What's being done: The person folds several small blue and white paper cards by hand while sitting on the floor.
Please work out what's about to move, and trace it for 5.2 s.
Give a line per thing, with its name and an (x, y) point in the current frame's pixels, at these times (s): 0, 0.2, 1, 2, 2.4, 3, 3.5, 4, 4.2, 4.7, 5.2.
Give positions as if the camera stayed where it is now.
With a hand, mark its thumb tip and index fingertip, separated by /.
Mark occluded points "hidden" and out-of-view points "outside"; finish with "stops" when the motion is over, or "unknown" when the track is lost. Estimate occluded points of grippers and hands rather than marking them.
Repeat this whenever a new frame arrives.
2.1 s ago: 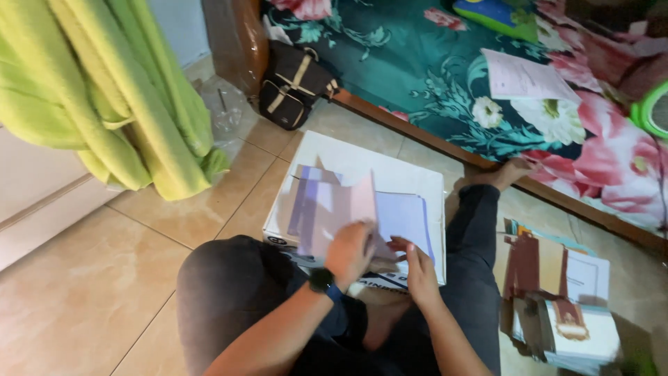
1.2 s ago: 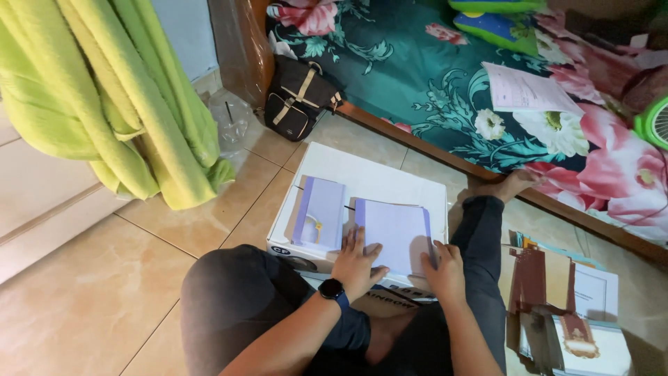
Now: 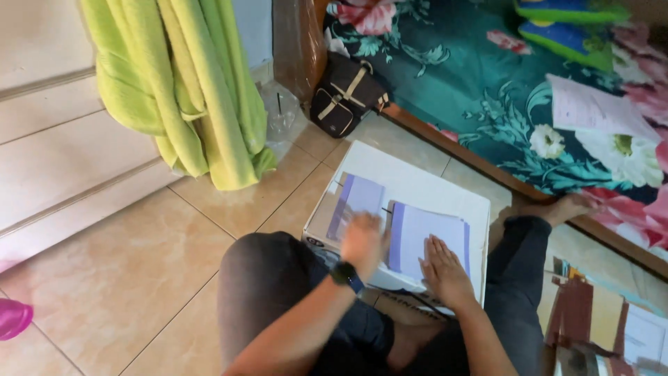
lavender folded paper card: (355, 208) (359, 210) (443, 234) (428, 240) (429, 241) (429, 241) (429, 241) (429, 241) hidden hidden hidden
lavender folded paper card: hidden hidden (357, 210) (357, 210) (357, 210) (357, 210) (360, 207) (378, 217) (415, 237) (430, 243) (423, 240)
left hand: (386, 232)/(379, 224) (375, 233)/(346, 222) (429, 277)/(424, 249) (419, 278)/(413, 253) (421, 276)/(415, 252) (372, 232)/(342, 211) (381, 237)/(347, 201) (414, 243)/(409, 234) (444, 292)/(449, 278) (425, 283)/(422, 254) (418, 277)/(417, 254)
right hand: (423, 266)/(430, 241) (424, 268)/(431, 244) (462, 256)/(473, 247) (430, 257)/(432, 237) (427, 258)/(428, 236) (427, 263)/(428, 241) (424, 263)/(426, 242) (437, 253)/(428, 246) (444, 258)/(447, 248) (456, 259)/(472, 249) (431, 269)/(437, 246)

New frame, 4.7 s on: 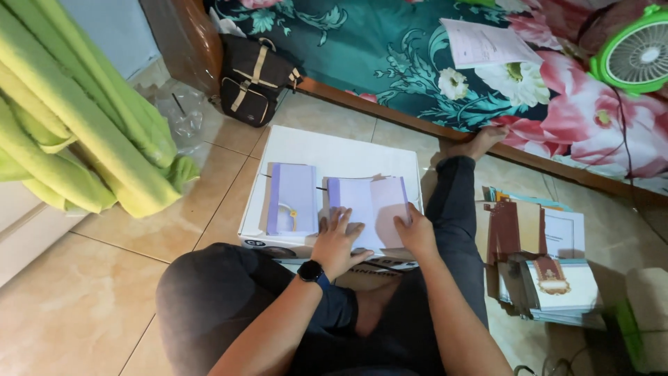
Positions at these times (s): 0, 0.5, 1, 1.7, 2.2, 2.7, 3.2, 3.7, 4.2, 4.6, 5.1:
lavender folded paper card: (292, 198) (292, 198) (292, 198) (292, 198) (299, 194) (347, 209) (368, 211) stops
left hand: (371, 252)/(362, 225) (364, 248)/(359, 226) (374, 245)/(351, 215) (317, 215)/(279, 202) (310, 212)/(280, 177) (387, 258)/(386, 237) (369, 246)/(359, 225) (369, 246)/(361, 226) (367, 242)/(360, 225) (364, 244)/(351, 237) (319, 224)/(280, 208)
right hand: (396, 220)/(408, 205) (375, 236)/(376, 213) (370, 227)/(367, 205) (372, 238)/(368, 217) (373, 239)/(369, 218) (382, 221)/(383, 216) (395, 214)/(409, 198) (392, 223)/(406, 198) (359, 200)/(364, 181) (370, 243)/(368, 219) (367, 244)/(371, 220)

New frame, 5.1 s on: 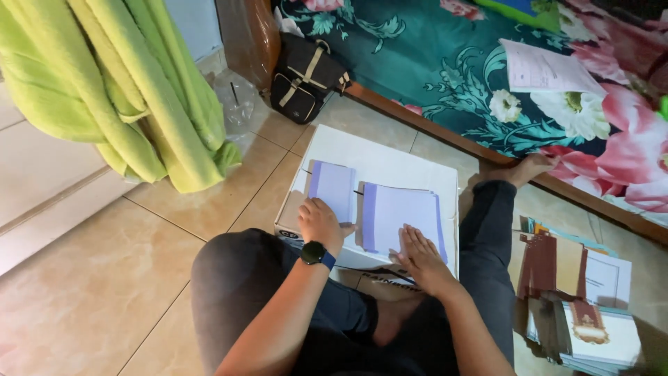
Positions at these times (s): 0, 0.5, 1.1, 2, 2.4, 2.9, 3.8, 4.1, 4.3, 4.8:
lavender folded paper card: (330, 191) (352, 203) (398, 220) stops
left hand: (351, 226)/(316, 204) (382, 232)/(378, 229) (398, 255)/(391, 231) (396, 254)/(392, 235) (396, 253)/(390, 235) (396, 255)/(390, 236) (347, 213)/(320, 200) (347, 215)/(317, 200) (345, 216)/(317, 199) (340, 221)/(307, 194)
right hand: (397, 253)/(404, 231) (405, 233)/(402, 219) (431, 238)/(434, 226) (408, 241)/(410, 224) (393, 218)/(395, 198) (391, 212)/(394, 192) (400, 243)/(400, 221) stops

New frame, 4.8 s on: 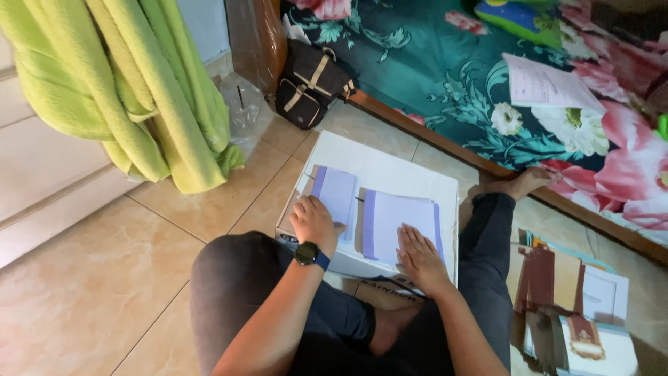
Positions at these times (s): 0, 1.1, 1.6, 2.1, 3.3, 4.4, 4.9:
lavender folded paper card: (333, 200) (412, 227) (399, 225) (404, 225) (404, 225) hidden hidden
lavender folded paper card: hidden (328, 204) (328, 204) (328, 204) (367, 208) (401, 228) (397, 226)
left hand: (341, 227)/(309, 199) (376, 240)/(380, 211) (398, 262)/(395, 244) (400, 259)/(393, 243) (394, 250)/(391, 244) (399, 267)/(391, 239) (393, 262)/(389, 239)
right hand: (401, 252)/(400, 229) (429, 247)/(441, 236) (414, 250)/(432, 228) (400, 236)/(401, 212) (414, 240)/(405, 228) (432, 246)/(440, 238) (396, 231)/(396, 209)

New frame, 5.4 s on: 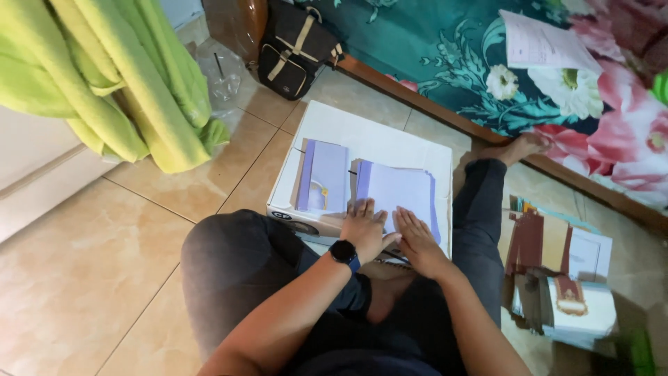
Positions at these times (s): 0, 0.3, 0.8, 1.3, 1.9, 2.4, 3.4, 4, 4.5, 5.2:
lavender folded paper card: (323, 175) (323, 175) (330, 171) (381, 197) (398, 203) (394, 198) stops
lavender folded paper card: hidden hidden hidden (325, 175) (325, 175) (325, 175) (325, 175) (325, 175) (322, 170) (378, 181)
left hand: (399, 233)/(384, 212) (355, 192)/(331, 175) (346, 199)/(318, 178) (405, 242)/(412, 228) (399, 239)/(395, 220) (392, 228)/(387, 208) (339, 188)/(305, 177) (345, 199)/(307, 181) (341, 199)/(298, 170) (356, 187)/(350, 184)
right hand: (397, 239)/(397, 212) (397, 238)/(398, 214) (393, 240)/(399, 214) (406, 214)/(407, 207) (417, 211)/(434, 196) (398, 219)/(398, 200) (395, 234)/(397, 208) (395, 232)/(398, 207) (396, 231)/(399, 207) (391, 232)/(400, 199)

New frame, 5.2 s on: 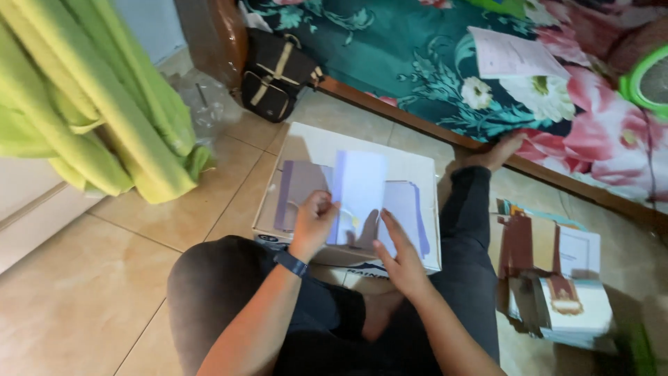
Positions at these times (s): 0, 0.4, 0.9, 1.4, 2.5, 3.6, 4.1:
lavender folded paper card: (357, 197) (387, 202) (385, 215) (381, 215) (381, 215) hidden hidden
lavender folded paper card: (302, 194) (302, 194) (302, 194) (302, 194) (307, 193) (382, 217) (380, 217)
left hand: (338, 205)/(333, 203) (347, 205)/(341, 200) (390, 249)/(383, 227) (383, 252)/(372, 226) (318, 213)/(291, 191) (379, 255)/(373, 233) (375, 250)/(374, 236)
right hand: (376, 246)/(381, 213) (414, 224)/(416, 231) (419, 233)/(424, 234) (384, 211)/(382, 205) (381, 237)/(381, 212) (420, 231)/(420, 224) (382, 227)/(382, 205)

